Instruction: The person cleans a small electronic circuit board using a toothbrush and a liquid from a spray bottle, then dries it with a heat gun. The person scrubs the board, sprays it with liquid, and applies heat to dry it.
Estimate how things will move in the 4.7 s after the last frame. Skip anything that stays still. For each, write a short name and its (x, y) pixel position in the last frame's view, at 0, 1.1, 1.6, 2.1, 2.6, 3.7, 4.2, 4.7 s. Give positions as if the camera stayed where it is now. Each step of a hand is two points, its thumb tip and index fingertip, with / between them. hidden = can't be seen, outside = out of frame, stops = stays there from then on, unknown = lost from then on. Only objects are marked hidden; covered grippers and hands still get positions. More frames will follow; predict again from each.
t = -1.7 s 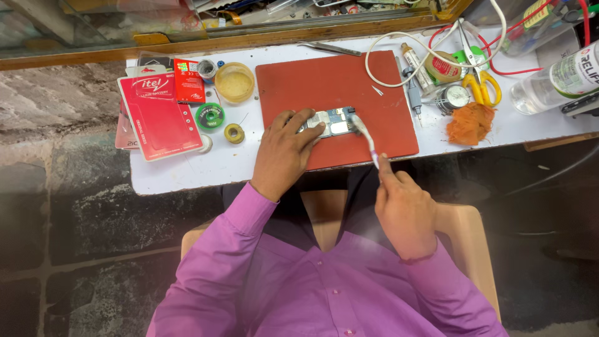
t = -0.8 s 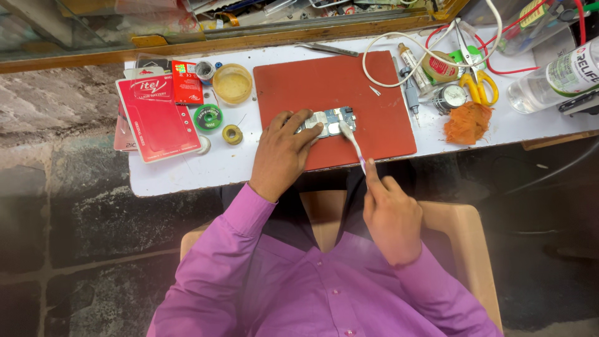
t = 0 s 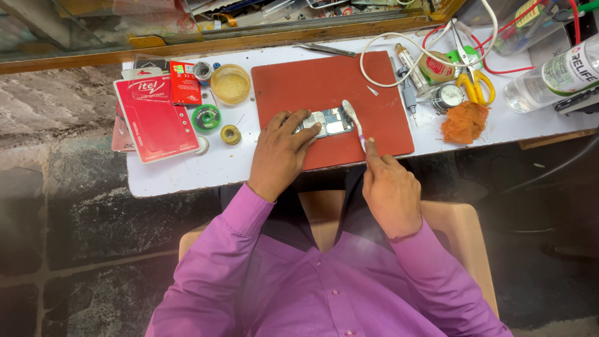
white and purple toothbrush: (362, 140) (355, 142) (339, 139) (337, 137) (333, 147) (342, 137) (351, 133) (355, 135)
left hand: (312, 140)/(317, 127) (312, 142)/(317, 129) (312, 141)/(317, 128) (311, 141)/(316, 128) (308, 142)/(298, 109) (308, 143)/(307, 121) (308, 140)/(300, 110) (308, 140)/(298, 112)
right hand: (371, 168)/(371, 142) (363, 168)/(362, 141) (353, 171)/(343, 137) (348, 171)/(342, 135) (345, 183)/(336, 145) (353, 173)/(347, 136) (359, 168)/(354, 133) (363, 170)/(356, 134)

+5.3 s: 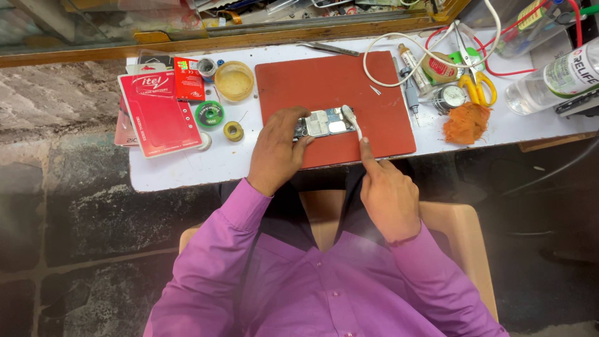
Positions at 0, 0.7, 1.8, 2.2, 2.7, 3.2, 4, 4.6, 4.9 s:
white and purple toothbrush: (362, 141) (376, 158) (384, 153) (388, 150) (364, 139) (395, 112) (397, 107) (382, 110) (383, 112)
left hand: (311, 138)/(307, 113) (312, 140)/(316, 127) (330, 128)/(323, 101) (335, 129)/(329, 106) (334, 124)/(333, 106) (331, 128)/(340, 109) (331, 128)/(334, 110) stops
right hand: (371, 177)/(365, 142) (382, 186)/(375, 151) (389, 178)/(387, 152) (390, 175)/(391, 148) (376, 164)/(367, 136) (409, 119)/(397, 105) (410, 115)/(396, 104) (400, 118)/(388, 109) (396, 117)/(384, 108)

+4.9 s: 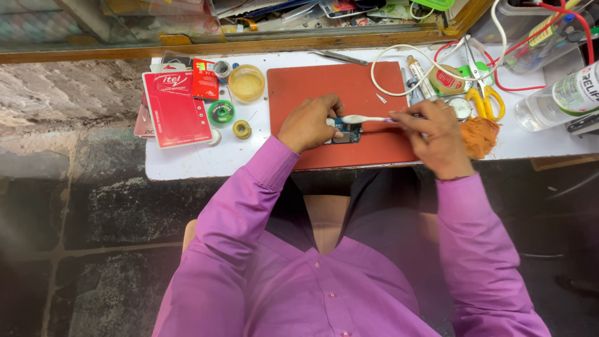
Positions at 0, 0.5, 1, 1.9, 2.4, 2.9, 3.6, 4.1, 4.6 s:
small phone circuit board: (332, 129) (332, 130) (332, 129) (333, 128) (332, 128) (336, 111) stops
white and purple toothbrush: (387, 120) (375, 121) (377, 129) (393, 145) (388, 140) (413, 148) (382, 133) (389, 131) (378, 134)
left hand: (339, 135)/(338, 115) (338, 135)/(337, 115) (337, 135)/(337, 114) (338, 135)/(337, 114) (338, 135)/(338, 113) (343, 117)/(340, 101) (347, 110)/(350, 89) stops
right hand: (400, 125)/(388, 116) (396, 130)/(381, 120) (397, 136)/(384, 126) (406, 157)/(396, 143) (400, 156)/(393, 139) (414, 164)/(418, 143) (392, 150)/(390, 129) (400, 154)/(393, 129) (392, 155)/(385, 132)

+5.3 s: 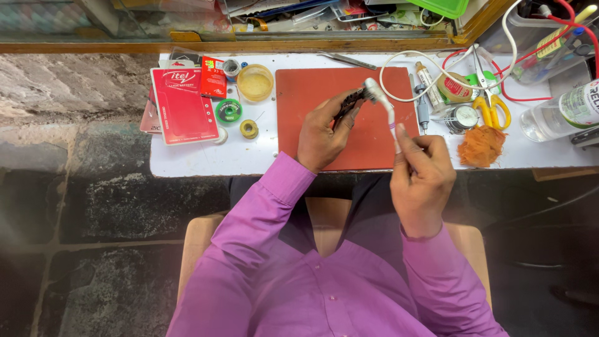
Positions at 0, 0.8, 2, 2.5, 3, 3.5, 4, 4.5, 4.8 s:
small phone circuit board: (345, 111) (348, 126) (346, 127) (345, 127) (344, 125) (341, 120) stops
white and purple toothbrush: (392, 128) (375, 131) (359, 140) (358, 138) (358, 141) (358, 134) (358, 136) (358, 135) (355, 118)
left hand: (355, 113)/(359, 92) (357, 118)/(354, 98) (350, 117)/(348, 98) (350, 116)/(346, 99) (347, 117)/(347, 98) (346, 113)/(343, 93) stops
right hand: (401, 148)/(399, 125) (382, 149)/(382, 129) (363, 160)/(358, 139) (363, 158)/(357, 136) (363, 159)/(357, 138) (362, 153)/(358, 132) (361, 154)/(357, 131) (362, 153)/(357, 130) (359, 141)/(355, 119)

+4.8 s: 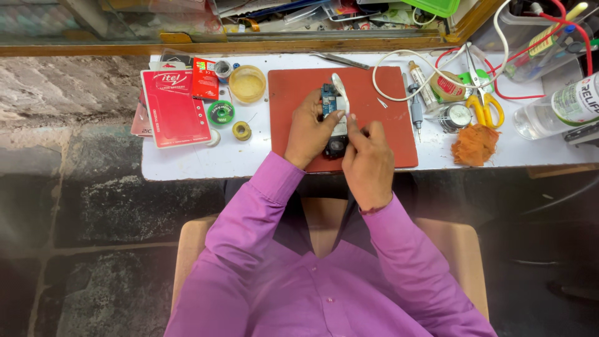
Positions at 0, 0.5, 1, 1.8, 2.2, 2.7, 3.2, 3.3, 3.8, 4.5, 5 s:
white and purple toothbrush: (349, 117) (354, 122) (359, 125) (366, 129) (399, 117) (387, 113) (395, 119) (387, 115) (393, 113) (378, 108) (376, 108)
left hand: (341, 112)/(336, 92) (343, 114)/(339, 95) (345, 114)/(341, 94) (344, 114)/(340, 92) (345, 115)/(348, 95) stops
right hand: (353, 141)/(349, 118) (357, 145)/(353, 121) (362, 148)/(359, 124) (371, 150)/(367, 129) (413, 128)/(408, 114) (402, 123)/(393, 112) (408, 128)/(401, 115) (402, 125)/(394, 113) (411, 123)/(400, 109) (400, 119)/(386, 107) (400, 119)/(385, 108)

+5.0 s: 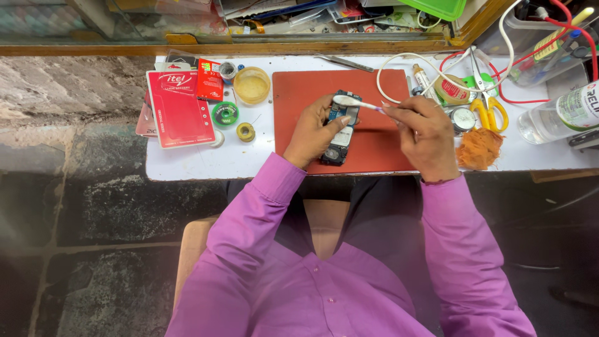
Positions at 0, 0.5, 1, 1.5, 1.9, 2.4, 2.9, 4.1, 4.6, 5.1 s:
white and purple toothbrush: (379, 110) (384, 111) (409, 113) (398, 115) (442, 117) (508, 142) (514, 147) (511, 148) (496, 112) (475, 113)
left hand: (348, 119)/(351, 101) (349, 121)/(352, 104) (348, 120)/(351, 103) (348, 120)/(352, 103) (346, 117)/(350, 100) (344, 114)/(346, 96) (343, 113)/(346, 97) (342, 112)/(343, 100) (346, 115)/(346, 92) (342, 132)/(356, 111)
right hand: (402, 121)/(388, 109) (404, 122)/(391, 110) (418, 122)/(414, 109) (409, 123)/(403, 111) (448, 130)/(447, 118) (501, 154)/(515, 141) (504, 160)/(516, 152) (502, 162)/(514, 152) (496, 129)/(500, 116) (490, 115)/(498, 104)

